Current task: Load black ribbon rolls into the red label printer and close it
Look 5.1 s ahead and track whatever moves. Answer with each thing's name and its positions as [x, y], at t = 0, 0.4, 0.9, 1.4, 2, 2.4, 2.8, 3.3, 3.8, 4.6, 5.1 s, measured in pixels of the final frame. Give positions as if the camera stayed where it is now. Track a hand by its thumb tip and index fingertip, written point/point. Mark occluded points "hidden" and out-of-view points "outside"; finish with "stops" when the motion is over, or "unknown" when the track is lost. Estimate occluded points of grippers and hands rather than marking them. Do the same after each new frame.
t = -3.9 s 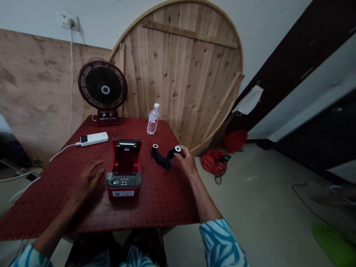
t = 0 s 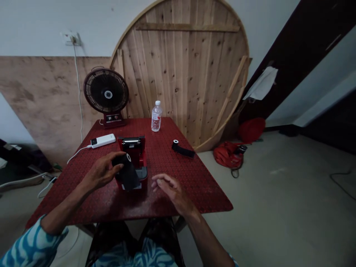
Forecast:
black ribbon roll with white core: [122, 161] [132, 159] [133, 161] hidden hidden hidden hidden hidden hidden hidden hidden
left hand: [123, 163]/[126, 154] [130, 162]/[138, 157] [134, 163]/[138, 163] [133, 165]/[133, 169] [132, 162]/[133, 166] [134, 172]/[135, 174] [128, 180]/[136, 177] [121, 165]/[123, 159] [123, 163]/[122, 153] [119, 172]/[121, 156] [130, 160]/[137, 161]
right hand: [156, 180]/[151, 181] [165, 184]/[161, 184] [165, 185]/[160, 186] [163, 187]/[159, 187] [164, 187]/[159, 188] [162, 177]/[158, 175] [145, 134]/[141, 135] [146, 160]/[143, 153] [144, 161]/[146, 151] [150, 165]/[147, 160] [150, 166]/[147, 161]

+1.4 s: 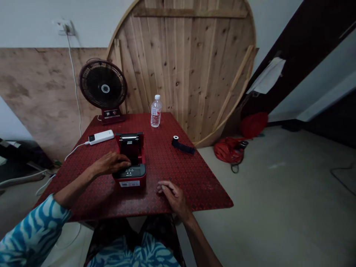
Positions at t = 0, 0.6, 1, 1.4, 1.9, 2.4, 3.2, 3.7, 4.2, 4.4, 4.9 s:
black ribbon roll with white core: hidden hidden hidden hidden hidden hidden hidden hidden [128, 155] [119, 151] [94, 159]
left hand: [130, 163]/[132, 167] [130, 160]/[131, 163] [131, 171]/[133, 173] [126, 178]/[134, 175] [118, 163]/[120, 156] [120, 161]/[120, 150] [116, 170]/[119, 153] [128, 158]/[135, 158] [129, 160]/[136, 157] [116, 156]/[123, 145] [100, 164]/[98, 154]
right hand: [162, 185]/[157, 185] [163, 186]/[157, 186] [161, 175]/[157, 173] [144, 130]/[139, 132] [144, 158]/[141, 150] [143, 158]/[144, 149] [149, 163]/[146, 158] stops

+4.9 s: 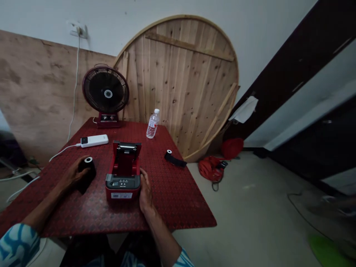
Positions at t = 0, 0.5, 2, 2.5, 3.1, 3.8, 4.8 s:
black ribbon roll with white core: [169, 155] [168, 155] [132, 197] [121, 192] [120, 177] [123, 165] hidden
left hand: [91, 170]/[90, 158] [79, 163]/[75, 153] [126, 213]/[123, 205] [119, 199]/[128, 182] [124, 181]/[124, 173] [117, 167]/[125, 166] [126, 184]/[127, 184]
right hand: [143, 176]/[139, 169] [167, 152]/[168, 146] [140, 204]/[132, 190] [147, 194]/[145, 176] [137, 177]/[134, 174] [159, 179]/[156, 176] [156, 184]/[153, 182]

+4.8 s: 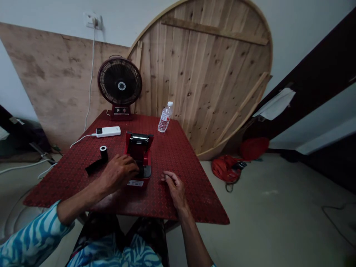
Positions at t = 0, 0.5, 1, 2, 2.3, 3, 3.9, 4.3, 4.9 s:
left hand: [138, 172]/[138, 172] [134, 180]/[138, 179] [130, 177]/[136, 172] [124, 163]/[125, 150] [124, 164]/[125, 150] [124, 166]/[125, 149] [128, 155]/[137, 150] [137, 153]/[136, 157] [138, 159]/[140, 156]
right hand: [167, 175]/[163, 173] [160, 143]/[159, 138] [151, 158]/[150, 154] [156, 162]/[152, 155] [157, 161]/[152, 155] stops

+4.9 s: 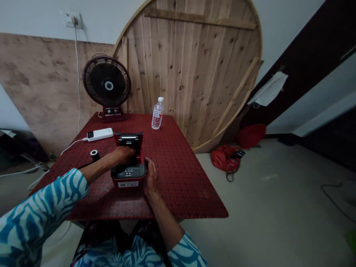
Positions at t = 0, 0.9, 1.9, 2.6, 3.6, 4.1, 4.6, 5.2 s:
black ribbon roll with white core: [95, 156] [95, 156] [94, 159] [124, 156] [129, 161] hidden hidden hidden
black ribbon roll with white core: hidden [144, 174] [174, 165] stops
left hand: [130, 160]/[133, 158] [142, 182]/[144, 162] [94, 160]/[97, 154] [123, 160]/[127, 151] [121, 164]/[124, 156] [125, 171]/[128, 171] [125, 181]/[129, 181] [110, 166]/[114, 157]
right hand: [152, 162]/[145, 158] [145, 180]/[144, 167] [176, 163]/[178, 157] [191, 161]/[189, 159] [203, 164]/[200, 160] [165, 152]/[164, 146] [145, 133]/[139, 138] [143, 159]/[143, 151]

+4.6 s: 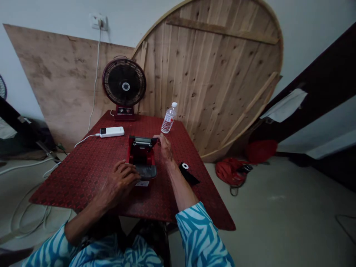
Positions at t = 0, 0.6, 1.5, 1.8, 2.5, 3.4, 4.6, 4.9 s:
black ribbon roll with white core: hidden hidden hidden hidden hidden [146, 156] [110, 154] [111, 155]
left hand: [138, 178]/[141, 179] [124, 163]/[127, 155] [127, 159]/[127, 150] [130, 155]/[128, 148] [127, 162]/[129, 151] [140, 156]/[143, 155] [109, 154]/[105, 148] [103, 156]/[100, 143]
right hand: [160, 135]/[153, 139] [155, 160]/[155, 152] [153, 160]/[156, 148] [157, 160]/[157, 152] [160, 163]/[157, 158] [158, 163]/[156, 158] [157, 164]/[156, 158] [181, 163]/[181, 154]

